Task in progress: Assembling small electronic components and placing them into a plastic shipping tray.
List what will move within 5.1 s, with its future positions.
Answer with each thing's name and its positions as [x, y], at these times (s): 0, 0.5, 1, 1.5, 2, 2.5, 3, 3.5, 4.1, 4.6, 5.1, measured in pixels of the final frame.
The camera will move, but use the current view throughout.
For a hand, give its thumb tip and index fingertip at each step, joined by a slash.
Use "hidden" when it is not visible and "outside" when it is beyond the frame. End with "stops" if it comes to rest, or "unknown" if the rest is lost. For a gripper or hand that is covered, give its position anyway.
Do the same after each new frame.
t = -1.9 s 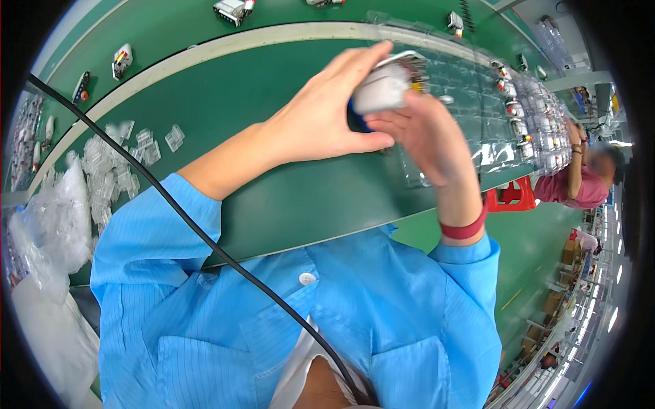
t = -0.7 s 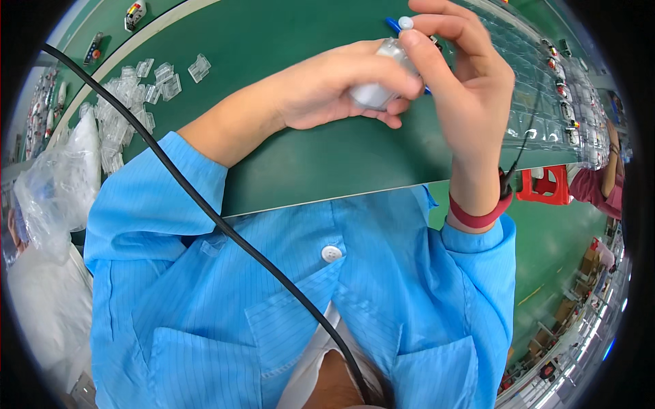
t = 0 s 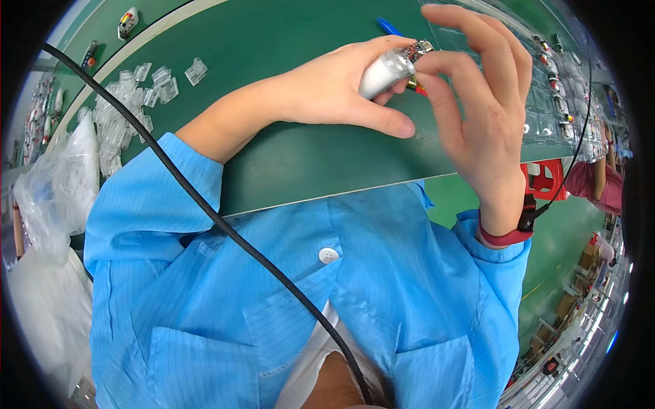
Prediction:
white electronic module with red-tipped battery: [392, 71] [389, 81] [393, 83] [390, 78] [386, 80] [345, 12] [376, 41] [387, 53] [380, 47] [376, 53] [364, 46]
blue-handled cutters: [390, 29] [390, 29] [390, 29] [390, 29] [390, 29] [392, 64] [416, 113] [414, 108] [393, 109] [402, 125] [414, 128]
left hand: [406, 131]/[424, 71] [405, 138]/[411, 96] [398, 123]/[423, 80] [393, 111]/[422, 64] [386, 119]/[414, 73] [366, 36]/outside [371, 57]/[390, 17] [378, 67]/[397, 30] [376, 63]/[383, 36] [381, 66]/[390, 42] [373, 68]/[389, 39]
right hand: [431, 87]/[434, 75] [416, 76]/[417, 54] [417, 83]/[412, 75] [395, 86]/[400, 83] [394, 86]/[396, 70] [400, 36]/[417, 27] [418, 60]/[397, 79] [406, 65]/[400, 111] [394, 55]/[408, 82] [391, 68]/[415, 95] [402, 53]/[416, 93]

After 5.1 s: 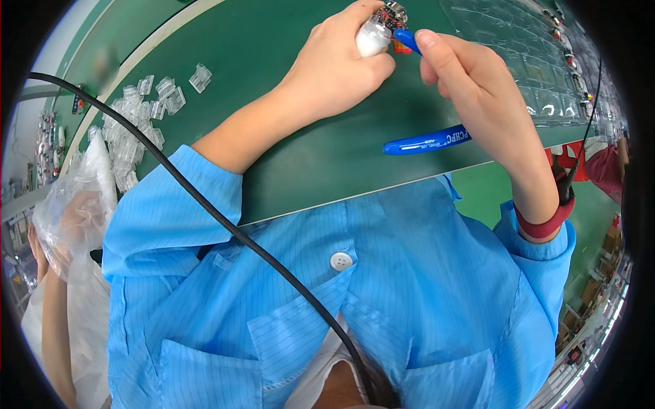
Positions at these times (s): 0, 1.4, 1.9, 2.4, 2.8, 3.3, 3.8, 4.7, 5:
white electronic module with red-tipped battery: [378, 33] [382, 37] [378, 29] [343, 8] [333, 3] outside outside stops
blue-handled cutters: [440, 118] [417, 118] [421, 101] [411, 87] [393, 58] [382, 59] stops
left hand: [391, 56]/[404, 23] [401, 56]/[413, 31] [390, 51]/[394, 25] [362, 23]/outside outside outside [386, 15]/[389, 7] [374, 17]/[380, 12] [372, 20]/[375, 13]
right hand: [421, 37]/[439, 81] [395, 46]/[421, 79] [402, 25]/[423, 63] [404, 36]/[418, 58] [403, 44]/[406, 22] [385, 61]/[387, 58] [390, 77]/[397, 72] [576, 86]/[580, 88] [572, 83]/[577, 84]

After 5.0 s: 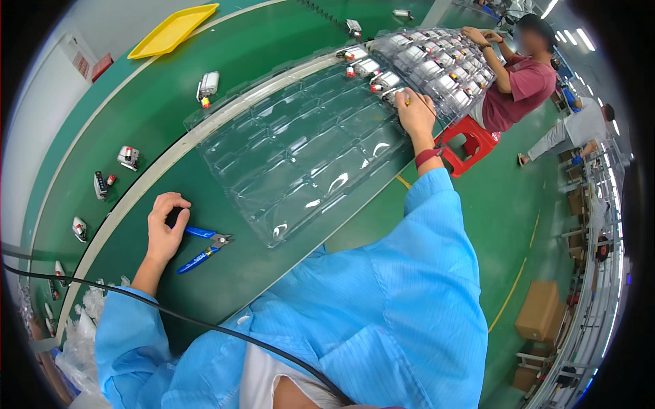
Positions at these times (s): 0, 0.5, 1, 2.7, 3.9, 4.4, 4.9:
clear plastic shipping tray: [302, 148] [302, 148] [307, 145] [267, 148] [225, 177] [237, 194] [241, 192]
white electronic module with red-tipped battery: [402, 115] [402, 115] [402, 115] [402, 115] [402, 115] [384, 167] [392, 105]
white electronic module with red-tipped battery: [394, 97] [394, 97] [394, 97] [394, 97] [394, 97] [375, 137] [368, 85]
left hand: [185, 213]/[184, 206] [187, 207]/[185, 202] [251, 199]/[232, 190] [214, 241]/[167, 188] [142, 257]/[123, 209] [186, 291]/[153, 244] [200, 284]/[168, 246]
right hand: [398, 95]/[408, 89] [395, 95]/[405, 90] [403, 91]/[414, 88] [399, 123]/[401, 125] [387, 132]/[390, 117] [364, 148]/[375, 124] [356, 88]/[363, 69]

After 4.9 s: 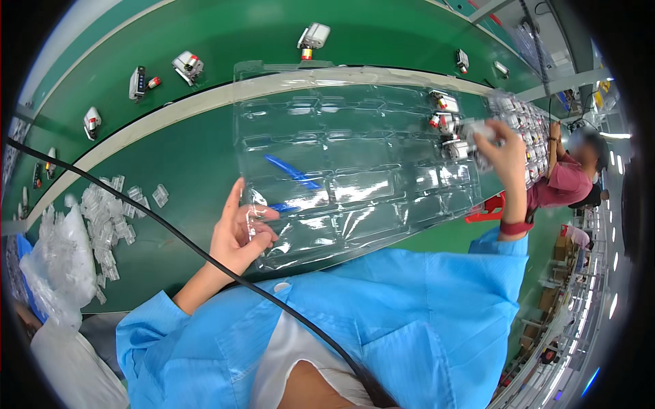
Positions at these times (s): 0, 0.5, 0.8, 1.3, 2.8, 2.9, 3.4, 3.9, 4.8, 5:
clear plastic shipping tray: [353, 164] [347, 160] [356, 169] [357, 170] [348, 161] [350, 162] [348, 154] [350, 159] [344, 153] [356, 162]
white electronic module with red-tipped battery: [483, 156] [382, 55] [382, 55] [382, 55] [382, 55] [382, 55] [382, 55] [382, 55] [382, 55] hidden
white electronic module with red-tipped battery: [476, 131] [364, 38] stops
white electronic module with red-tipped battery: [457, 149] [457, 149] [457, 149] [460, 153] [490, 104] [478, 81] [382, 41] [382, 41] [382, 41] hidden
white electronic module with red-tipped battery: [445, 123] [445, 123] [445, 123] [451, 125] [473, 91] [462, 67] [399, 39] stops
white electronic module with red-tipped battery: [444, 102] [444, 102] [444, 102] [444, 102] [444, 102] [444, 102] [444, 102] [444, 98] [402, 37] [402, 37]
left hand: [265, 235]/[239, 177] [272, 237]/[248, 176] [269, 234]/[246, 177] [272, 231]/[249, 175] [277, 239]/[252, 180] [277, 239]/[252, 180] [277, 239]/[251, 179] [277, 238]/[250, 179] [280, 237]/[253, 177] [279, 247]/[257, 174]
right hand: [479, 136]/[488, 123] [389, 35]/[394, 14] [457, 116]/[464, 108] [444, 129]/[465, 123] [479, 108]/[496, 80] [466, 86]/[478, 55] [436, 62]/[441, 43] [444, 104]/[460, 104] [480, 158]/[484, 156] [482, 185]/[484, 182]

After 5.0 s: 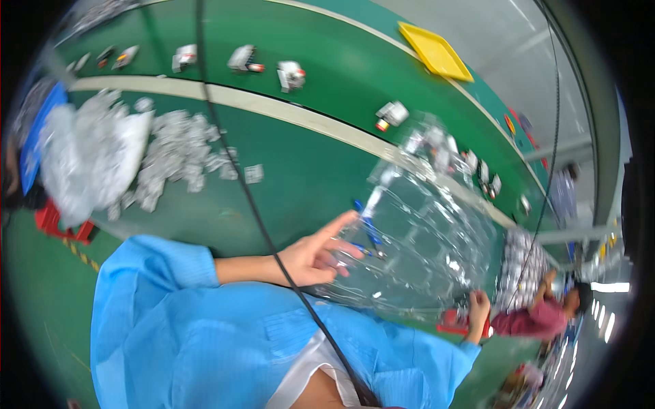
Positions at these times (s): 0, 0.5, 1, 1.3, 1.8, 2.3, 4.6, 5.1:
clear plastic shipping tray: [414, 235] [408, 113] [335, 23] [327, 24] [318, 29] [321, 19] stops
left hand: [332, 270]/[345, 208] [281, 194]/[299, 172] [292, 258]/[304, 243] [288, 255]/[300, 239] stops
right hand: [472, 292]/[475, 290] [489, 185]/[488, 179] [409, 46]/[405, 50] [410, 44]/[409, 45] [375, 55]/[378, 60] [357, 68]/[355, 66] unknown

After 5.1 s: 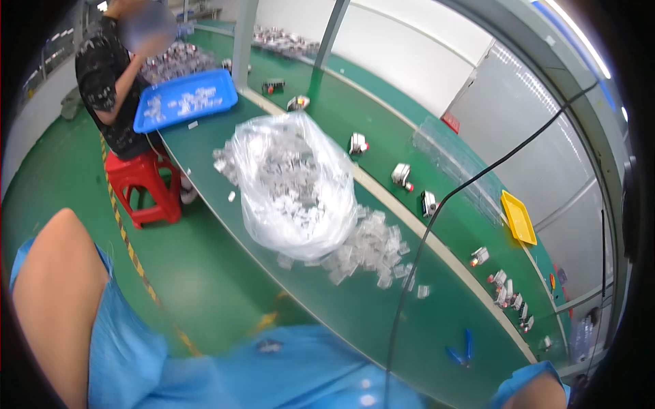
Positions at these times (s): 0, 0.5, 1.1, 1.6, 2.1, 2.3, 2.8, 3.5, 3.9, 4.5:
clear plastic bag of small parts: [295, 186] [295, 186] [302, 206] [298, 194] [298, 194] [298, 194] [298, 194] [298, 194] [298, 194] hidden
small clear plastic cover: [286, 262] [286, 262] [286, 262] [286, 262] [312, 277] [319, 276] [312, 263] hidden hidden hidden

